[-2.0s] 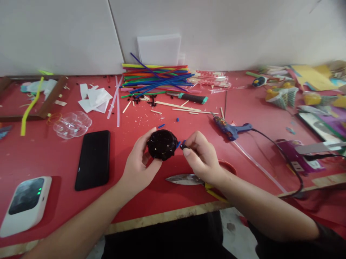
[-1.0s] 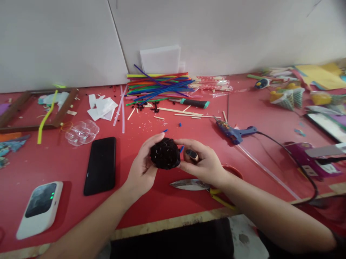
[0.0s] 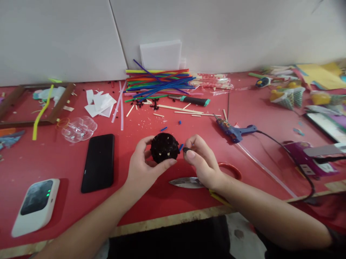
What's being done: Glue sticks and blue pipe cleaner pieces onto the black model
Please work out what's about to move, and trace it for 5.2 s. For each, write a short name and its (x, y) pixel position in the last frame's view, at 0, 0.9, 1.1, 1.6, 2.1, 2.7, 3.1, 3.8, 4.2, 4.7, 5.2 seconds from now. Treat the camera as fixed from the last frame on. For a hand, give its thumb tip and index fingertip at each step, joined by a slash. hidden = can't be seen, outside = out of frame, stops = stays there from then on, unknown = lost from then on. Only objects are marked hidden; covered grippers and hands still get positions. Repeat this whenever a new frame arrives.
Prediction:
black round pipe cleaner model with sticks: (164, 148) (164, 149) (164, 148) (164, 148) (163, 147) (166, 146) (167, 147) (174, 155) (175, 155) (170, 150) (169, 150)
lighter with black top: (187, 151) (183, 153) (184, 149) (184, 148) (185, 147) (195, 156) (205, 151) (199, 145) (198, 145) (190, 150) (192, 158)
left hand: (174, 159)/(157, 140) (174, 159)/(158, 142) (173, 158)/(158, 141) (171, 157)/(153, 137) (169, 158)/(155, 140) (170, 160)/(159, 138) (170, 159)/(160, 139) (167, 157)/(168, 145) (163, 153)/(170, 145) (173, 163)/(164, 138) (178, 168)/(163, 138)
right hand: (187, 150)/(188, 154) (182, 154)/(190, 157) (182, 152)/(190, 155) (182, 152)/(191, 155) (183, 149)/(190, 152) (174, 164)/(184, 144) (182, 153)/(191, 143) (186, 146)/(186, 148) (183, 148)/(187, 149) (189, 155)/(187, 152) (189, 163)/(190, 162)

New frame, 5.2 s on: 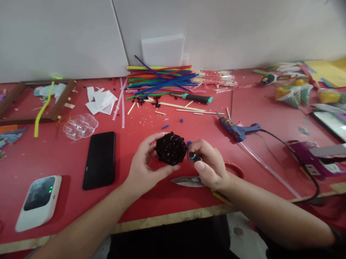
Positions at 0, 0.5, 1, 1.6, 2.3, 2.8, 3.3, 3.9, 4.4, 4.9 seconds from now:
lighter with black top: (195, 157) (189, 155) (188, 154) (188, 154) (189, 147) (189, 146) (189, 147) (189, 150) (191, 148) (200, 135)
left hand: (180, 167)/(165, 136) (179, 165)/(165, 137) (178, 162)/(163, 137) (175, 162)/(162, 138) (171, 161)/(162, 136) (169, 157)/(161, 134) (165, 152)/(162, 135) (160, 152)/(161, 133) (159, 156)/(163, 136) (165, 154)/(161, 137)
right hand: (192, 162)/(192, 161) (186, 157)/(192, 156) (187, 157)/(194, 156) (184, 157)/(197, 161) (185, 153)/(197, 157) (186, 152)/(199, 156) (186, 153)/(199, 157) (187, 153)/(200, 156) (188, 153)/(201, 156) (188, 140)/(191, 137)

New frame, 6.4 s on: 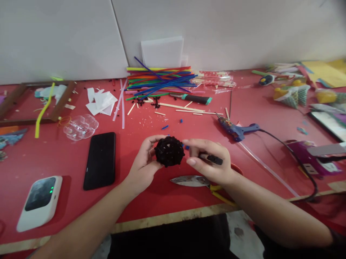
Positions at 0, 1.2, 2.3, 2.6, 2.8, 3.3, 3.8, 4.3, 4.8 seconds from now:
black round pipe cleaner model with sticks: (170, 151) (144, 128) (140, 129) stops
lighter with black top: (211, 158) (202, 138) (180, 162) (179, 160) (184, 153) (197, 137) (195, 148) (193, 153) (194, 152)
short blue pipe cleaner piece: hidden (167, 159) hidden hidden hidden (170, 158) (170, 151) (173, 155) (173, 153)
left hand: (167, 161)/(165, 141) (148, 138)/(134, 125) (159, 167)/(163, 162) (161, 171)/(163, 165) (162, 160)/(162, 161) (165, 158)/(164, 160) (170, 155)/(169, 152) (172, 157)/(170, 154) (169, 154)/(169, 160)
right hand: (185, 161)/(180, 145) (185, 138)/(190, 144) (180, 159)/(168, 159) (178, 158)/(166, 155) (178, 151)/(172, 149) (184, 138)/(184, 143) (176, 152)/(175, 148) (175, 155)/(174, 155) (176, 153)/(175, 153)

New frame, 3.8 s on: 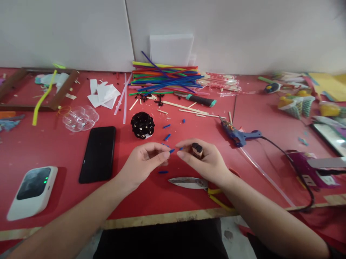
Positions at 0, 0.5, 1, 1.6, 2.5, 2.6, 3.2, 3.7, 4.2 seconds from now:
lighter with black top: (197, 150) (195, 155) (196, 154) (185, 150) (182, 154) (181, 155) (190, 150) (184, 158) (182, 159)
short blue pipe cleaner piece: (171, 151) (174, 155) (174, 153) (169, 145) (173, 150) (173, 150) (171, 147) (173, 156) (173, 157)
left hand: (171, 155)/(170, 152) (173, 157)/(171, 154) (170, 153)/(169, 160) (163, 146)/(165, 152) (167, 151)/(168, 159) (167, 151)/(168, 159) (165, 149)/(166, 156) (166, 152)/(166, 162) (167, 152)/(166, 162)
right hand: (177, 152)/(176, 148) (176, 155)/(175, 155) (177, 153)/(176, 153) (179, 156)/(177, 159) (183, 153)/(186, 168) (182, 153)/(185, 168) (191, 146)/(191, 161) (184, 157)/(188, 169) (182, 159)/(185, 170)

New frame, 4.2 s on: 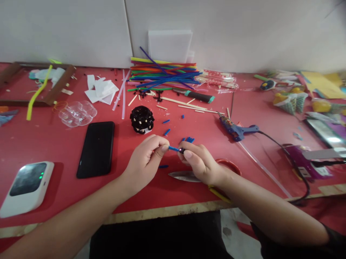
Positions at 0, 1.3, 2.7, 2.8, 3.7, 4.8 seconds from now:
lighter with black top: (183, 151) (203, 146) (210, 141) (209, 138) (178, 154) (191, 150)
short blue pipe cleaner piece: (174, 149) (176, 146) (174, 147) (166, 154) (164, 163) (164, 163)
left hand: (167, 145)/(166, 155) (169, 149)/(170, 152) (167, 149)/(167, 153) (163, 153)/(162, 158) (158, 150)/(160, 146) (161, 144)/(159, 150)
right hand: (183, 151)/(186, 162) (181, 147)/(180, 144) (189, 139)/(185, 139) (190, 136)/(185, 135) (174, 147)/(169, 147) (174, 149)/(178, 150)

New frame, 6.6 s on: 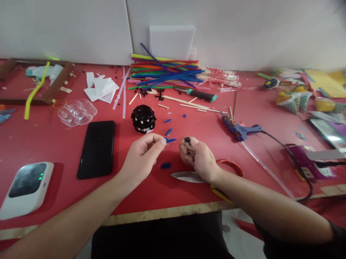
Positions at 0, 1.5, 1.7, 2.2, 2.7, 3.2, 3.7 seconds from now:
lighter with black top: (189, 142) (195, 146) (202, 143) (201, 144) (208, 145) (207, 146) (196, 142)
short blue pipe cleaner piece: (171, 140) (171, 145) (176, 146) (177, 145) (182, 152) (184, 153) (176, 140)
left hand: (165, 141)/(162, 149) (164, 143)/(161, 152) (167, 145)/(167, 152) (168, 150)/(171, 149) (174, 155)/(175, 157) (177, 157)/(177, 159) (169, 143)/(170, 149)
right hand: (188, 137)/(186, 154) (187, 149)/(190, 158) (187, 145)/(189, 151) (189, 149)/(188, 155) (180, 154)/(180, 152) (179, 155)/(183, 154) (184, 150)/(181, 147)

